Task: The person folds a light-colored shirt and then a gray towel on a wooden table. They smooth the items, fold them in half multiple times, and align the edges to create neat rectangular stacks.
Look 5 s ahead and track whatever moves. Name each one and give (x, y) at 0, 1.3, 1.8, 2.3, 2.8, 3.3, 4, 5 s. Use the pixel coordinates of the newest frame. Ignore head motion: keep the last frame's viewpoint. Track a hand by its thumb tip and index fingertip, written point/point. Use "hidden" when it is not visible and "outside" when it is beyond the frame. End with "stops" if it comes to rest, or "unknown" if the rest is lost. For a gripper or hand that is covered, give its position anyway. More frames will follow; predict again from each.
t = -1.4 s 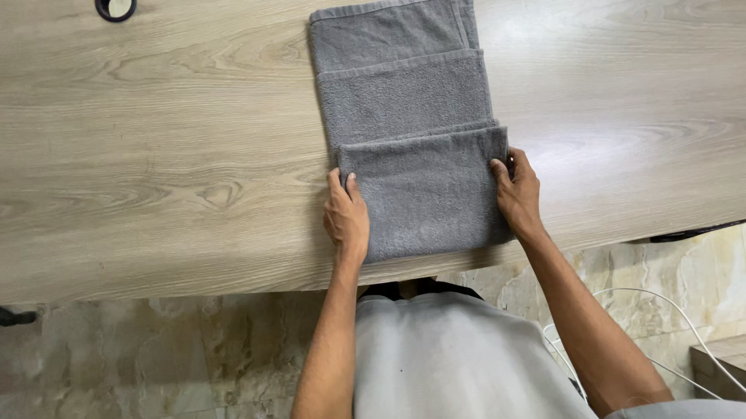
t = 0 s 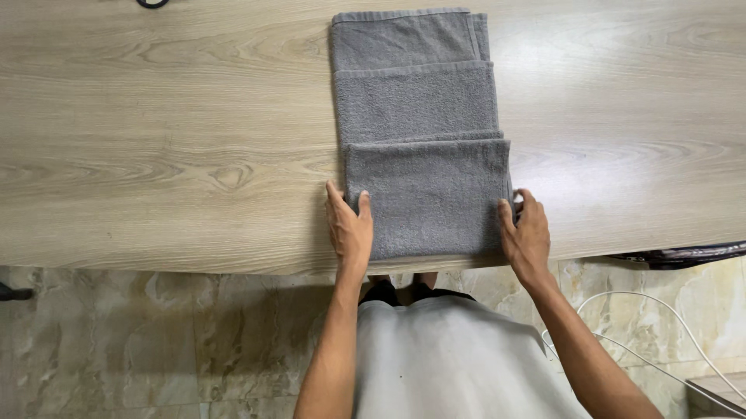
gray towel: (420, 135) (442, 132) (449, 136) (447, 135) (444, 139) (434, 156) (468, 162) (465, 166)
left hand: (366, 196)/(330, 183) (442, 196)/(439, 175) (438, 208)/(430, 176) (450, 196)/(433, 174) (480, 176)/(446, 169) (488, 154)/(472, 156) (595, 169)/(567, 139) (551, 170)/(529, 147)
right hand: (496, 205)/(517, 194) (508, 185)/(524, 154) (495, 217)/(492, 177) (530, 209)/(531, 173) (529, 223)/(542, 194) (527, 236)/(521, 236) (539, 183)/(542, 176) (537, 195)/(545, 176)

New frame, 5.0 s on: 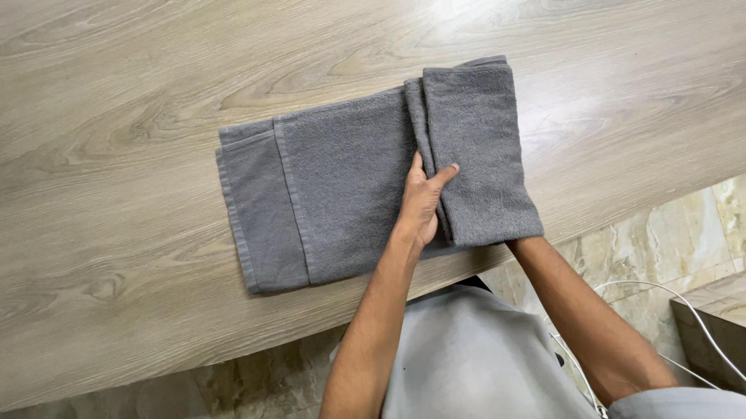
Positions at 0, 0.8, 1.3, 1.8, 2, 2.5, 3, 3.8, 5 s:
gray towel: (375, 177) (374, 181) (382, 188) (389, 189) (391, 188) (386, 190) (382, 189) (387, 183) (402, 170)
left hand: (455, 172)/(436, 143) (440, 173)/(435, 155) (455, 165)/(445, 151) (455, 163)/(426, 125) (451, 161)/(414, 121) (439, 167)/(427, 118) (471, 187)/(469, 148) (483, 196)/(467, 153) (297, 201)/(258, 196)
right hand: (459, 189)/(465, 165) (466, 245)/(474, 218) (496, 240)/(495, 230) (516, 226)/(519, 219) (526, 223)/(526, 220) (524, 238)/(525, 229) (540, 189)/(552, 170) (478, 151)/(488, 114) (334, 280)/(330, 226)

